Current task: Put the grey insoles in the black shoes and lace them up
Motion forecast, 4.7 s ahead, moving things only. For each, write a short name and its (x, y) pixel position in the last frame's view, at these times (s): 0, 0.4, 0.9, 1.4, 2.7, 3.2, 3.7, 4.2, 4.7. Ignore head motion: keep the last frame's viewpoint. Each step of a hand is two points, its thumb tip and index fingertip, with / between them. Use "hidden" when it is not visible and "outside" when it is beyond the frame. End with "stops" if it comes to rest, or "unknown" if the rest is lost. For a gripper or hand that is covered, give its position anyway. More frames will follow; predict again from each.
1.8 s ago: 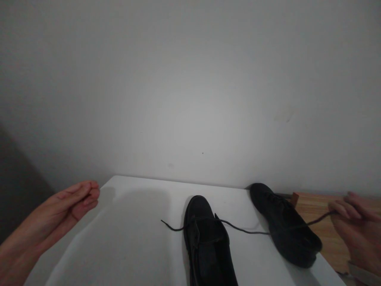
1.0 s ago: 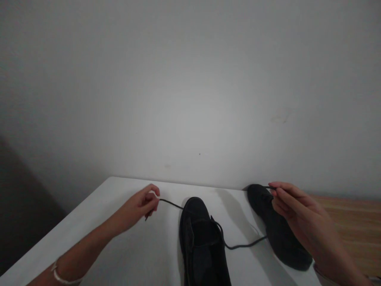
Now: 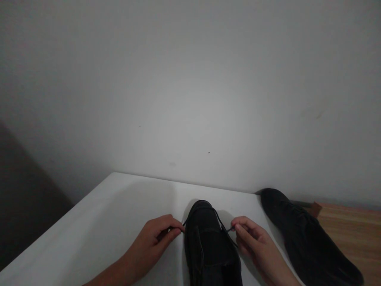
black shoelace: (218, 217) (215, 213) (216, 213) (216, 213) (224, 217) (223, 216) (220, 218) (219, 222) (236, 258)
black shoe: (211, 249) (211, 249) (211, 249) (211, 249) (207, 240) (211, 245) (214, 268) (215, 278) outside
left hand: (180, 229)/(184, 235) (188, 235)/(191, 238) (187, 234)/(190, 237) (189, 236)/(193, 239) (190, 235)/(205, 226) (198, 228)/(205, 230) (201, 245)/(206, 248) (201, 240)/(202, 247) (227, 224)/(227, 226)
right hand: (236, 223)/(231, 227) (227, 229)/(225, 230) (233, 230)/(229, 233) (233, 233)/(230, 235) (238, 233)/(233, 235) (231, 230)/(225, 234) (233, 245)/(219, 238) (233, 240)/(219, 241) (226, 226)/(225, 221)

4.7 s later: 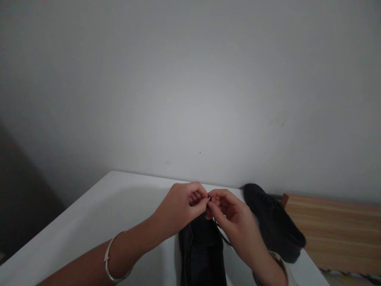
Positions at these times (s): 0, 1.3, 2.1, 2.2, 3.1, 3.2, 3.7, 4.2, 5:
black shoelace: (214, 222) (241, 194) (252, 178) hidden (224, 204) (221, 210) (212, 217) (212, 220) (214, 221)
black shoe: (202, 251) (201, 243) (201, 249) (201, 249) (202, 240) (202, 240) (202, 240) (202, 240) (202, 236)
left hand: (209, 202)/(209, 204) (207, 215)/(215, 217) (219, 246)/(215, 224) (219, 248)/(215, 219) (173, 134)/(181, 142) (148, 137)/(156, 143) (140, 179)/(144, 178) (185, 222)/(186, 229) (189, 225)/(190, 230)

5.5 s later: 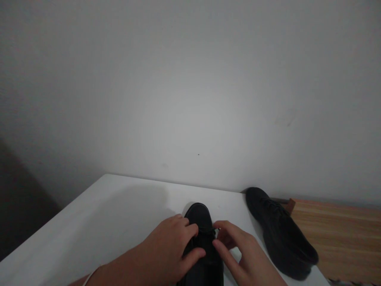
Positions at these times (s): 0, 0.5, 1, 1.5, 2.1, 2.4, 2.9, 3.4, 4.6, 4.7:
black shoelace: (211, 231) (206, 230) (221, 244) (220, 241) (205, 239) (204, 239) (249, 263) (242, 275) (208, 242) (208, 242)
black shoe: (203, 251) (207, 255) (199, 261) (199, 261) (205, 257) stops
left hand: (201, 252)/(196, 245) (201, 237)/(201, 250) (179, 157)/(179, 164) (193, 240)/(186, 244) (194, 262)/(192, 282) (191, 265)/(189, 283) (261, 282)/(256, 243) outside (181, 249)/(183, 255) (183, 249)/(185, 255)
right hand: (215, 242)/(210, 231) (218, 239)/(209, 244) (286, 177)/(280, 183) (224, 240)/(225, 239) (225, 263)/(237, 285) (227, 274)/outside (283, 243)/(255, 237) unknown

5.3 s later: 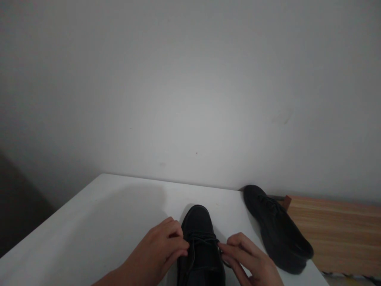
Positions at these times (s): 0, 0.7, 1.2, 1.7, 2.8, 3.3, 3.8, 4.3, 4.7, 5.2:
black shoelace: (204, 240) (206, 241) (232, 268) (230, 276) outside outside outside outside (212, 265) (214, 279)
black shoe: (201, 252) (203, 266) outside outside outside outside outside outside outside hidden
left hand: (185, 247)/(186, 256) (192, 264)/(197, 261) (202, 217)/(202, 220) (217, 209)/(208, 203) (193, 282)/(200, 227) (192, 282)/(201, 268) outside outside/(214, 269) outside outside/(193, 285)
right hand: (226, 257)/(213, 247) (227, 263)/(207, 253) (240, 220)/(236, 220) (257, 226)/(251, 219) outside outside/(232, 277) outside/(219, 281) outside/(200, 269) (241, 254)/(234, 228) (249, 247)/(242, 235)

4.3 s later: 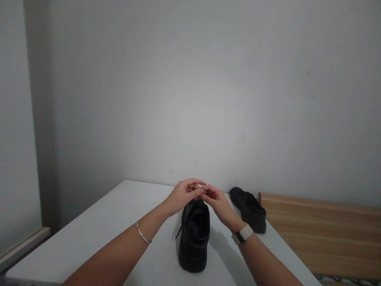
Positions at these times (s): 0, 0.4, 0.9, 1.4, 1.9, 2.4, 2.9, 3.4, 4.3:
black shoelace: (197, 201) (205, 197) (206, 203) (205, 205) (204, 208) (204, 200) (199, 205) (199, 208) (198, 208)
left hand: (204, 192)/(205, 188) (189, 220)/(191, 216) (193, 206)/(197, 202) (189, 206)/(191, 202) (190, 211)/(195, 216) (194, 185)/(194, 188) (176, 186)/(181, 185) (189, 210)/(188, 211) (188, 210)/(188, 214)
right hand: (201, 194)/(199, 191) (216, 187)/(214, 184) (221, 190)/(220, 191) (221, 198)/(221, 199) (218, 204)/(217, 205) (215, 196)/(214, 195) (226, 200)/(226, 201) (211, 211)/(213, 212) (209, 211)/(211, 212)

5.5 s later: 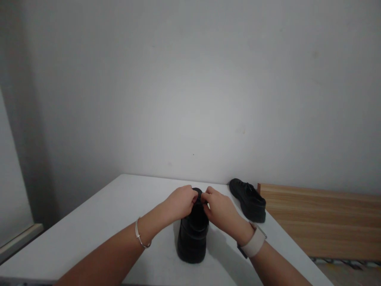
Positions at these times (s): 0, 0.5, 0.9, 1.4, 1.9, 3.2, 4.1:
black shoelace: (199, 197) (203, 191) (201, 189) (201, 193) stops
left hand: (192, 202)/(195, 206) (206, 184)/(203, 184) (208, 190)/(208, 196) (202, 196)/(203, 198) (189, 201)/(189, 206) (201, 195)/(201, 195) (196, 196)/(200, 196)
right hand: (206, 203)/(202, 204) (204, 179)/(205, 180) (204, 177)/(201, 179) (201, 188)/(197, 186) (209, 189)/(210, 187) (208, 194)/(207, 198) (199, 193)/(196, 196)

